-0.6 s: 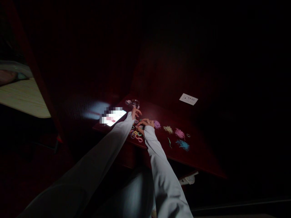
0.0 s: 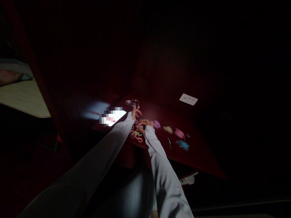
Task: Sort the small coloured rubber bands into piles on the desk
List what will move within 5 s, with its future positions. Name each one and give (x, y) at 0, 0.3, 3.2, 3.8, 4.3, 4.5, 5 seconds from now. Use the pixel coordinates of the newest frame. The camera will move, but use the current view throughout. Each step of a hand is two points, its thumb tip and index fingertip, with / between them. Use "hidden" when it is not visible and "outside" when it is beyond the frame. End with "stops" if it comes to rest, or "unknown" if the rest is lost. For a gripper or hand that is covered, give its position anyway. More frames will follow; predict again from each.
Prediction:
right hand: (137, 125)/(137, 126) (148, 119)/(148, 121) (138, 132)/(138, 131) (139, 131)/(138, 131) (141, 131)/(140, 131) stops

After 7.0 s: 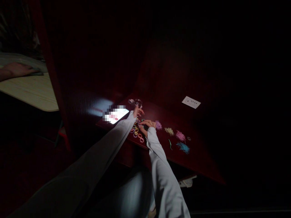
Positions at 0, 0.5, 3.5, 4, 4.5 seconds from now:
left hand: (137, 103)/(143, 113) (137, 104)/(143, 113) (144, 108)/(145, 116) stops
right hand: (140, 125)/(139, 124) (136, 129)/(135, 128) (147, 131)/(148, 130) (147, 129)/(147, 130) (161, 132)/(159, 134)

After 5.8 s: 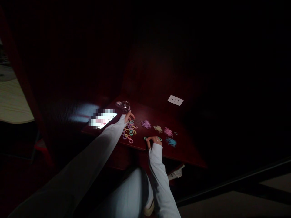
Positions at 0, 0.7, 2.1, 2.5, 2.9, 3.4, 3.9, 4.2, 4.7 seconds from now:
green rubber band: (145, 139) (158, 141) stops
green rubber band: hidden hidden hidden hidden (134, 133) (156, 137) (153, 139) stops
right hand: (148, 138)/(147, 140) (134, 136)/(133, 134) (142, 142)/(139, 139) (127, 140)/(127, 133) (134, 136)/(134, 135) (155, 136)/(155, 137) (133, 132)/(133, 131) (133, 131)/(133, 130) (132, 130)/(132, 128)

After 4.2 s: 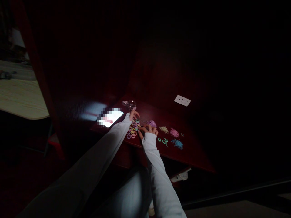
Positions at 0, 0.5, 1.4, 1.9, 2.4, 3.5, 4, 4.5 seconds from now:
green rubber band: hidden hidden (145, 128) (163, 138) (163, 140) hidden hidden hidden
right hand: (139, 131)/(138, 129) (138, 130)/(138, 128) (146, 127)/(145, 129) (163, 137)/(164, 138) (134, 127)/(135, 127) (165, 134)/(165, 137) (156, 131)/(156, 131) (142, 121)/(142, 121)

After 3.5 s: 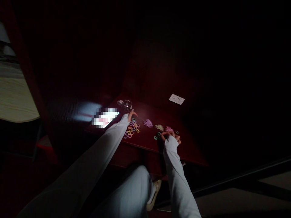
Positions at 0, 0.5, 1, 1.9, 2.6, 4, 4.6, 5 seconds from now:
right hand: (161, 132)/(160, 135) (152, 129)/(153, 130) (138, 120)/(138, 120) (163, 133)/(162, 134) (154, 136)/(155, 135) (141, 126)/(136, 121) (140, 126)/(134, 124) (143, 126)/(140, 125)

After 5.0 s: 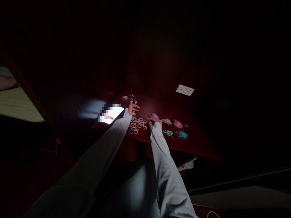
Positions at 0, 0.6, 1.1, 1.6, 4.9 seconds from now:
blue rubber band: hidden hidden (142, 118) (145, 119) (151, 128)
right hand: (149, 120)/(146, 119) (142, 118)/(143, 119) (144, 118)/(144, 118) (147, 118)/(146, 118) (153, 127)/(152, 125)

